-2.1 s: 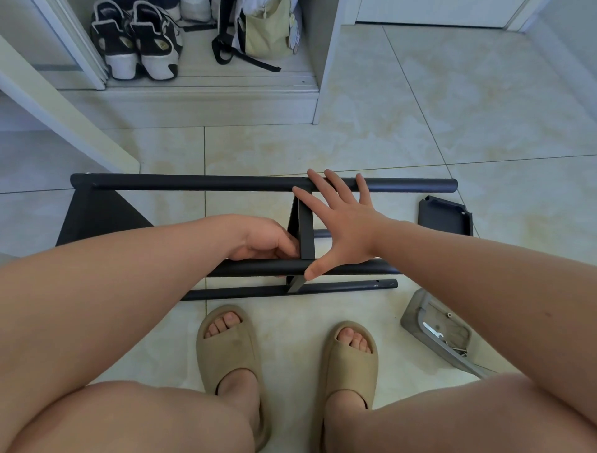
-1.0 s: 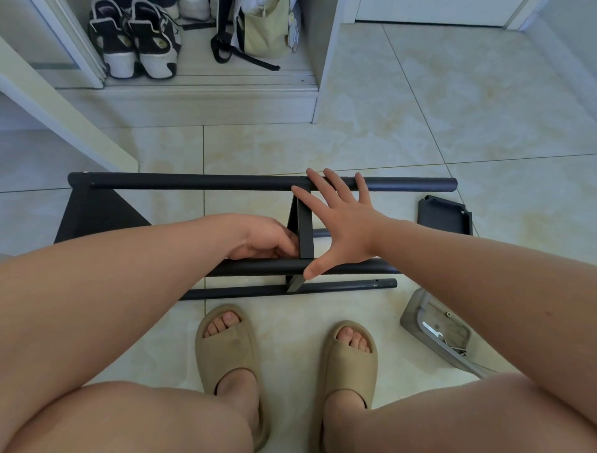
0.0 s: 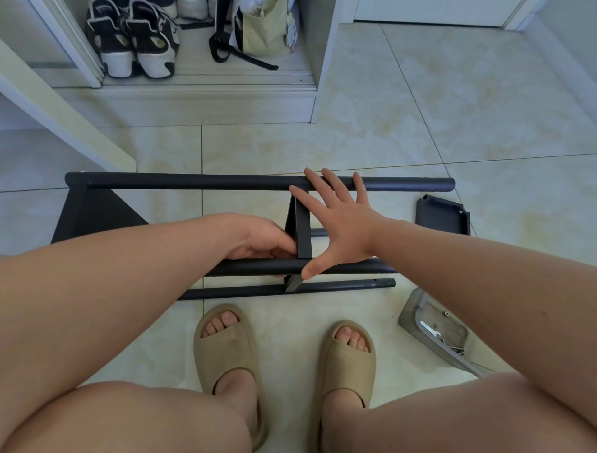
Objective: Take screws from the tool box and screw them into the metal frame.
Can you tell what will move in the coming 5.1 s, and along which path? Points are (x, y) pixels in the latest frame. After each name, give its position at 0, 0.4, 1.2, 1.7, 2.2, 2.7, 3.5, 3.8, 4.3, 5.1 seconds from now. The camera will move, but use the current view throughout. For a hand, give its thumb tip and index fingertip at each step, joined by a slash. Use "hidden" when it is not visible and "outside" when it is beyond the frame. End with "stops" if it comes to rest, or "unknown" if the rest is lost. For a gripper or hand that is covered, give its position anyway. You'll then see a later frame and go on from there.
left hand: (300, 257)/(303, 262) (295, 259)/(305, 259) (296, 258)/(302, 259) (294, 259)/(302, 262) (291, 258)/(302, 254) (297, 259)/(304, 261) (288, 260)/(302, 256) (296, 258)/(305, 261) (295, 257)/(304, 259) (290, 260)/(303, 255)

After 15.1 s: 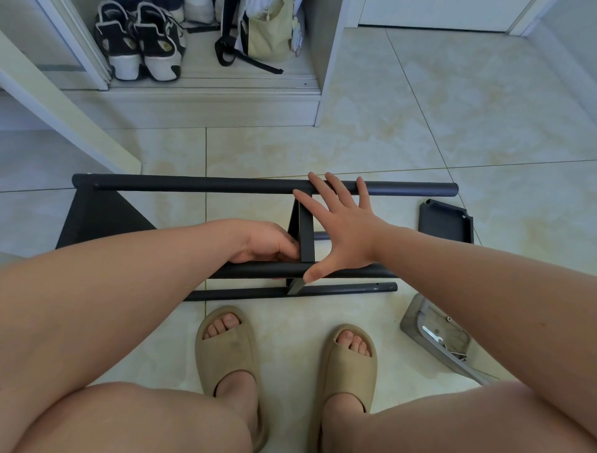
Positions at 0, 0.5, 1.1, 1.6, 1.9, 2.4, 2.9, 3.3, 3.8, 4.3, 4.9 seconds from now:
black metal shelf frame: (301, 231) (302, 230) (299, 231) (291, 204) (288, 201) (287, 201) (285, 195) stops
clear plastic tool box: (447, 341) (447, 341) (447, 341) (447, 341) (447, 341) (447, 341) (447, 341) (483, 327) (497, 324) (503, 323) (506, 321)
left hand: (299, 263)/(305, 266) (296, 255)/(300, 260) (273, 224)/(257, 219) (259, 137)/(258, 134) (256, 135)/(255, 135) (282, 157)/(277, 137) (401, 252)/(403, 224) (413, 321)/(419, 314) (419, 317)/(435, 330) (433, 318)/(443, 330) (420, 308)/(445, 312)
right hand: (302, 278)/(297, 187) (302, 277)/(296, 187) (349, 221)/(338, 209) (326, 151)/(314, 125) (300, 144)/(303, 123) (302, 172)/(307, 149) (427, 257)/(428, 231) (462, 331)/(455, 333) (453, 349)/(445, 344) (453, 348)/(453, 354) (462, 327)/(461, 324)

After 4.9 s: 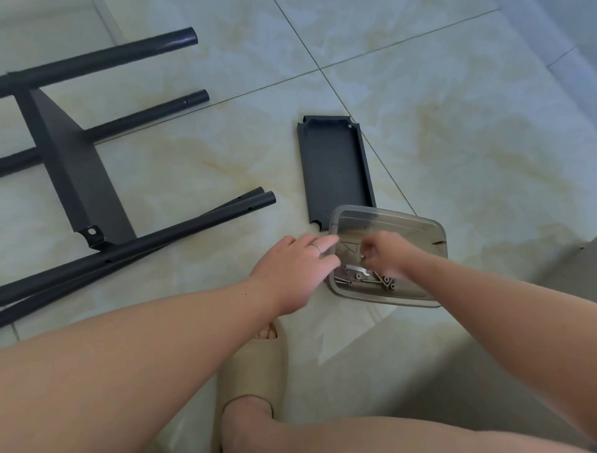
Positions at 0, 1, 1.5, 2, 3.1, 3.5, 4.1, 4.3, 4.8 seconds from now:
black metal shelf frame: (75, 173) (80, 174) (66, 170) (59, 171) stops
clear plastic tool box: (387, 255) (150, 276) stops
silver screw: (362, 259) (82, 251) (85, 262) (81, 256) (85, 262) stops
left hand: (302, 265)/(334, 257) (78, 250)/(88, 248) (85, 265)/(89, 258) (69, 259)/(75, 253) (68, 260)/(84, 250) (67, 258)/(87, 245) (74, 263)/(96, 250) stops
right hand: (364, 261)/(362, 258) (101, 247)/(89, 250) (106, 265)/(94, 266) (95, 268)/(99, 267) (90, 269)/(94, 267) (89, 267)/(83, 271) (98, 267)/(89, 269) (97, 268)/(90, 270) (93, 266)/(86, 269)

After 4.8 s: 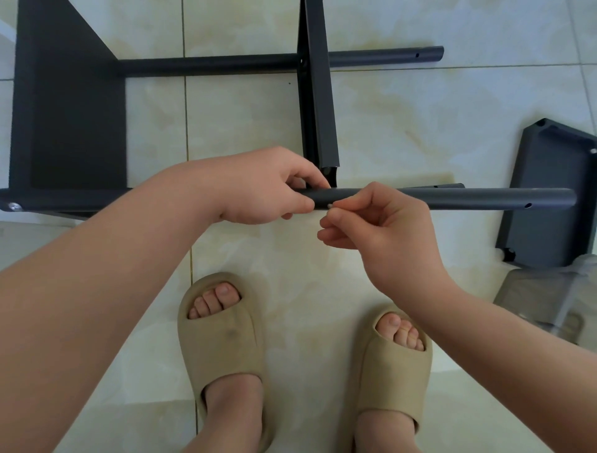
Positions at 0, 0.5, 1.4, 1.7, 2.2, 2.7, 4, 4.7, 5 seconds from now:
black metal shelf frame: (317, 91) (317, 89) (317, 89) (314, 89) (314, 90) (314, 87) (304, 102) stops
clear plastic tool box: (554, 299) (554, 299) (554, 299) (554, 299) (554, 299) (554, 299) (554, 299) outside outside
silver screw: (330, 206) (330, 202) (330, 202) (325, 204) (327, 203) (328, 194) hidden (342, 189) (342, 189)
left hand: (315, 203)/(335, 198) (315, 197)/(336, 192) (314, 201)/(337, 195) (312, 200)/(333, 197) (309, 202)/(315, 189) (335, 146)/(316, 178) (488, 150)/(470, 123) (560, 326)/(551, 311) (549, 320)/(559, 318)
right hand: (335, 215)/(339, 218) (333, 214)/(337, 220) (334, 212)/(343, 218) (329, 213)/(333, 220) (324, 203)/(354, 189) (324, 190)/(350, 186) (502, 254)/(495, 188) (565, 321)/(555, 307) (565, 314)/(560, 312)

